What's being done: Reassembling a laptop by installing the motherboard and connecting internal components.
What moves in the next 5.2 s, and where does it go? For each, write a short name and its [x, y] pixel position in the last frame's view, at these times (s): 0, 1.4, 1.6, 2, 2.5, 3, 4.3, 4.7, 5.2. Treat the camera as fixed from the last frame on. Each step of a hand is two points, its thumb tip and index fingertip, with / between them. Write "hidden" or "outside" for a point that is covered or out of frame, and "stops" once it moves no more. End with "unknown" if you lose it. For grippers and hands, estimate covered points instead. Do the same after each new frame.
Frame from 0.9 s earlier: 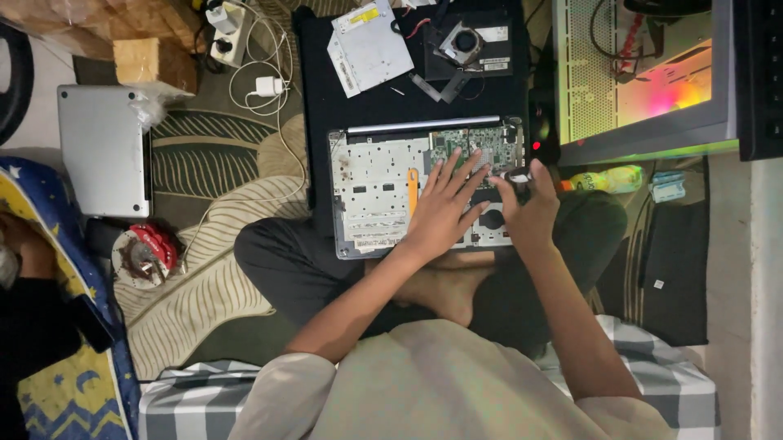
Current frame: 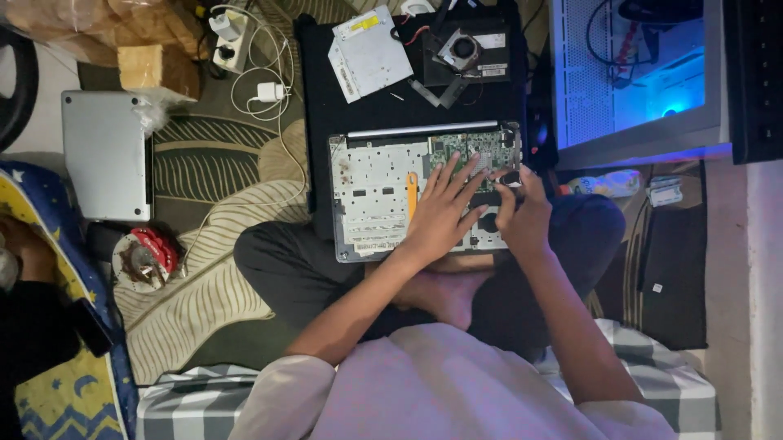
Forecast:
black and white screwdriver: [513, 180] [566, 248] [567, 247] [585, 236] [531, 236] [532, 242] [550, 162] [504, 133] [495, 137]
left hand: [489, 204]/[489, 173] [376, 89]/[373, 83] [369, 88]/[373, 88] [382, 113]/[388, 118] [458, 220]/[471, 221] [463, 224]/[475, 222] [477, 202]/[478, 179] [495, 206]/[487, 167] [491, 207]/[485, 172]
right hand: [499, 184]/[521, 167] [559, 245]/[600, 234] [558, 245]/[598, 234] [571, 236]/[635, 228] [539, 223]/[623, 212] [520, 226]/[625, 223] [518, 166]/[612, 159] [492, 144]/[537, 113] [485, 148]/[521, 119]

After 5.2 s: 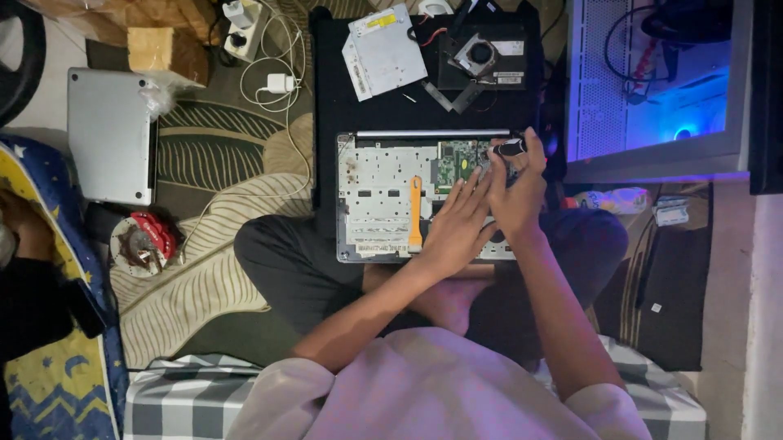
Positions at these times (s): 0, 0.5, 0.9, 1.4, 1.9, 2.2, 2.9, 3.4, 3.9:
right hand: [498, 159]/[538, 133] [489, 155]/[524, 128] [487, 156]/[526, 128] [487, 153]/[538, 123] [495, 153]/[518, 118] [494, 150]/[522, 110] [488, 152]/[520, 110] [495, 157]/[515, 127] [486, 151]/[520, 122]

